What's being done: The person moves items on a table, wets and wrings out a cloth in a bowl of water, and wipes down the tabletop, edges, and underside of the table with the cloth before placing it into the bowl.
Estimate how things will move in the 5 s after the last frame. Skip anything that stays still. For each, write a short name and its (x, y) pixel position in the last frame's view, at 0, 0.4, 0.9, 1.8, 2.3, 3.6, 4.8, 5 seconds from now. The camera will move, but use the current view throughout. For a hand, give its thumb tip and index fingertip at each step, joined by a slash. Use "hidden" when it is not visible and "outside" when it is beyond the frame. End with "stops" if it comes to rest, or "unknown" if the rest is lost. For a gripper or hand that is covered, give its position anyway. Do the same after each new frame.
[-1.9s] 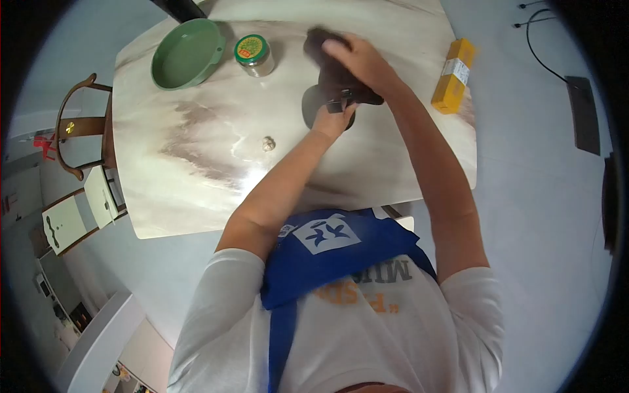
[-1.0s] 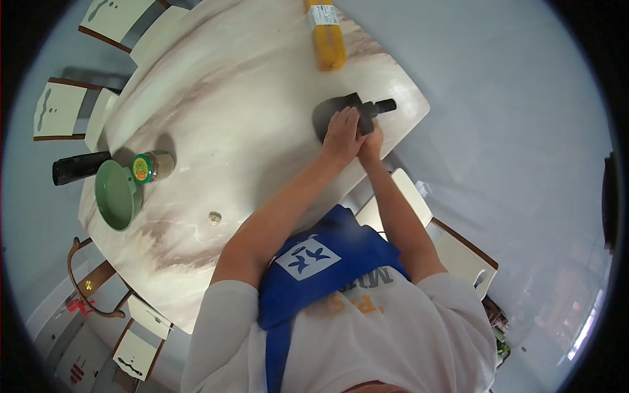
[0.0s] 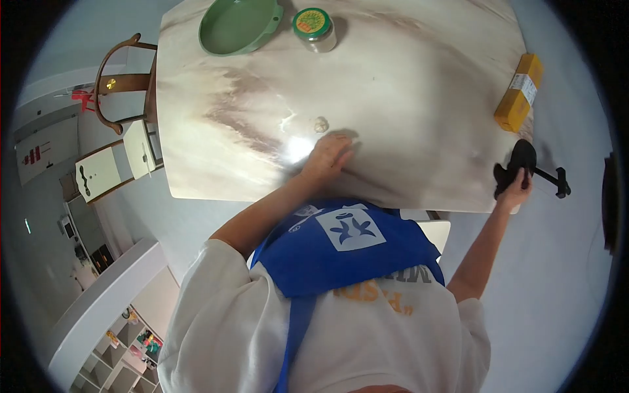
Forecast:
dark brown cloth: (503, 179) (469, 128) (274, 82) (382, 80) (221, 141) (183, 134) (190, 122) (169, 95)
left hand: (348, 154)/(350, 139) (321, 130)/(330, 119) (243, 151)/(246, 142) (211, 102)/(211, 91) (204, 130)/(199, 115) (192, 153)/(186, 140) (211, 136)/(203, 118) (185, 99)/(182, 85)
right hand: (521, 166)/(527, 169) (454, 132)/(470, 123) (273, 97)/(266, 89) (363, 85)/(365, 76) (219, 163)/(215, 157) (190, 155)/(186, 146) (207, 137)/(199, 123) (183, 101)/(179, 92)

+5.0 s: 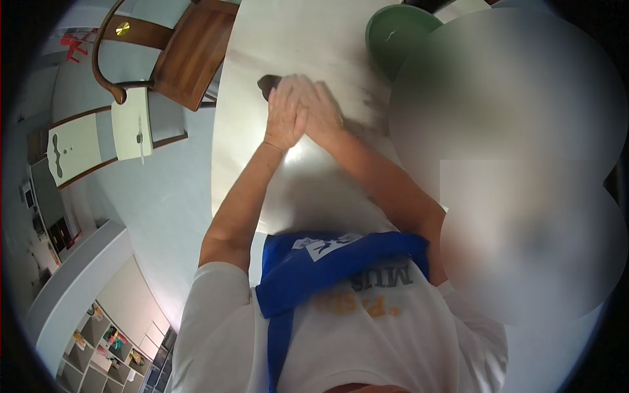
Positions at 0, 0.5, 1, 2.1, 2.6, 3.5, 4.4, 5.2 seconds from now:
dark brown cloth: (272, 86) (312, 30) (373, 100) (414, 168) (415, 168) (418, 168) (451, 200) (469, 172)
glass jar with green lid: (474, 127) (474, 127) (474, 127) (480, 111) (515, 187) (542, 213) stops
left hand: (305, 108)/(300, 83) (347, 56)/(349, 36) (395, 140)/(402, 117) (415, 193)/(429, 166) unknown
right hand: (296, 108)/(292, 90) (330, 55)/(332, 35) (378, 130)/(389, 110) (467, 124)/(498, 115) (509, 186)/(522, 189) (541, 209)/(547, 220) (450, 206)/(461, 188) (470, 174)/(487, 163)

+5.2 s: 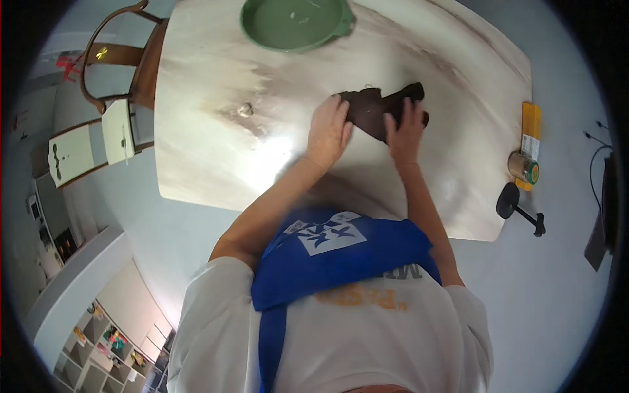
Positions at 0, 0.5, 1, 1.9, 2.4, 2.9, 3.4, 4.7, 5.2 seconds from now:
dark brown cloth: (378, 110) (393, 66) outside (419, 21) (413, 85) (395, 138) (383, 138) (333, 150) (336, 57)
green bowl: (296, 18) (296, 18) (296, 18) (296, 18) (296, 18) (296, 18) (291, 15) (199, 72) (199, 72)
left hand: (349, 125)/(346, 100) (391, 86)/(388, 66) (411, 7)/outside (418, 34)/(413, 18) (403, 109)/(402, 86) (381, 135)/(374, 125) (270, 43)/(273, 47) (321, 179)/(322, 149) (340, 80)/(332, 50)
right hand: (388, 115)/(409, 100) (391, 82)/(404, 64) (411, 10)/outside (417, 32)/(425, 18) (406, 103)/(417, 86) (381, 154)/(395, 132) (382, 153)/(395, 132) (322, 177)/(330, 148) (329, 74)/(338, 50)

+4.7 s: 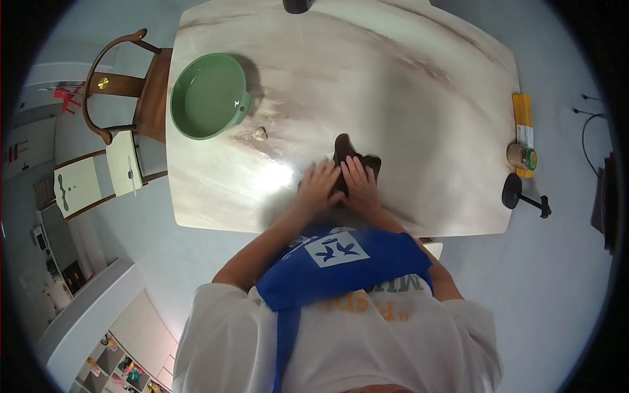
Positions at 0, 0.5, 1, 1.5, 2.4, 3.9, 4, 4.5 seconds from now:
dark brown cloth: (347, 165) (340, 77) (346, 8) (349, 12) (341, 158) (311, 83) (327, 108) (319, 174)
left hand: (339, 194)/(337, 165) (347, 99)/(336, 71) (348, 2)/outside (352, 6)/outside (344, 188)/(336, 160) (323, 94)/(303, 79) (341, 125)/(319, 108) (301, 173)/(317, 170)
right hand: (339, 192)/(344, 164) (336, 94)/(342, 70) (345, 3)/outside (348, 6)/outside (341, 181)/(342, 158) (315, 95)/(310, 75) (330, 125)/(325, 104) (327, 154)/(323, 146)

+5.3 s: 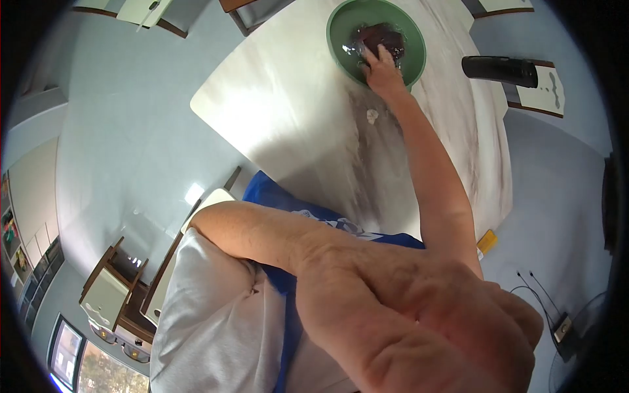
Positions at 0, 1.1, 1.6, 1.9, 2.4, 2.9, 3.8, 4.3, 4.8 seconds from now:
dark brown cloth: (381, 42) (399, 35) (380, 46) (429, 23) (387, 40) (395, 49) (388, 49) (379, 49) (384, 51)
left hand: outside (379, 24)/(383, 15) (365, 50)/(375, 33) (394, 43)/(396, 24) (377, 29)/(385, 17) (394, 59)/(395, 20) (395, 65)/(392, 60) (373, 48)/(374, 40) (391, 66)/(383, 64)
right hand: (363, 68)/(365, 48) (413, 39)/(415, 34) (397, 47)/(397, 40) (454, 13)/(457, 2) (396, 59)/(409, 45) (403, 57)/(402, 41) (390, 45)/(389, 38) (377, 58)/(381, 47) (387, 49)/(383, 28)

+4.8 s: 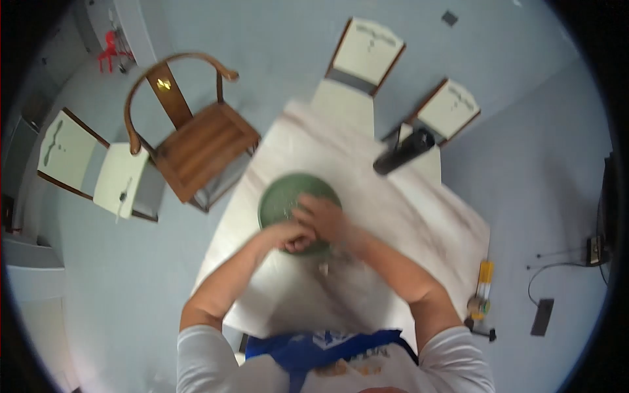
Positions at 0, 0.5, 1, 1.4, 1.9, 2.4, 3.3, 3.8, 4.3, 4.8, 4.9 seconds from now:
dark brown cloth: (304, 228) (308, 220) (311, 216) (315, 219) (342, 263) (392, 322) (380, 367) (362, 375) (347, 356) (280, 338) (262, 332)
left hand: (314, 235)/(307, 238) (313, 230)/(306, 221) (304, 217)/(304, 207) (309, 228)/(302, 204) (314, 240)/(318, 243) (380, 307)/(378, 304) (372, 370)/(368, 364) (340, 383)/(336, 380) (346, 359)/(334, 352) (270, 341)/(264, 328) (249, 333)/(245, 320)
right hand: (305, 224)/(295, 210) (311, 222)/(310, 213) (313, 219)/(312, 215) (320, 228)/(319, 210) (364, 266)/(358, 250) (407, 327)/(406, 319) (391, 366)/(385, 360) (373, 366)/(371, 354) (349, 357)/(342, 349) (274, 343)/(264, 329) (254, 335)/(242, 321)

